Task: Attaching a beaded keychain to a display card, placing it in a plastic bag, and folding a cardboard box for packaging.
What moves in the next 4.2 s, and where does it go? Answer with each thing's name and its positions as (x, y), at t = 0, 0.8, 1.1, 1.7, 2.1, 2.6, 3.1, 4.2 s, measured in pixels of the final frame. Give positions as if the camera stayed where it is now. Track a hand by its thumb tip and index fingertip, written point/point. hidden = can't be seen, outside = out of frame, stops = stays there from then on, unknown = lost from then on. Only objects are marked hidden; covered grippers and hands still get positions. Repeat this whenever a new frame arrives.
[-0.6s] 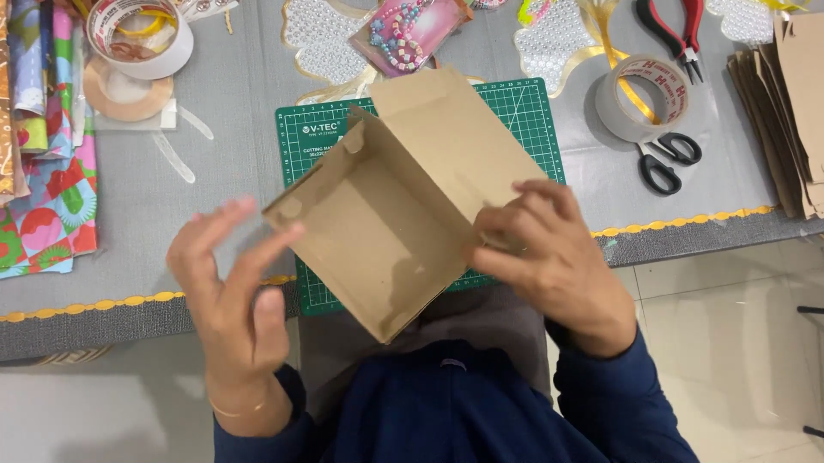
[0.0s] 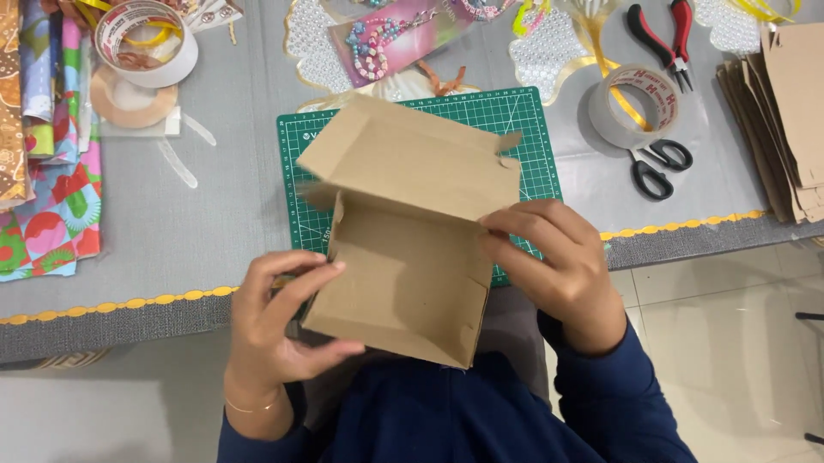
brown cardboard box with hinged lid: (406, 231) (422, 192) (422, 189) (406, 190) (409, 190) (425, 196) (431, 192) (434, 191)
left hand: (364, 346)/(336, 265) (416, 320)/(416, 319) (390, 279)/(401, 283) (371, 257)/(369, 265) (372, 253)/(369, 260) (423, 274)/(436, 270) (430, 273)/(449, 265) (422, 261)/(420, 281)
right hand: (492, 216)/(489, 239) (467, 294)/(488, 252) (436, 269)/(436, 269) (472, 280)/(458, 295) (469, 298)/(466, 307) (448, 300)/(456, 313) (465, 282)/(458, 285) (499, 262)/(508, 224)

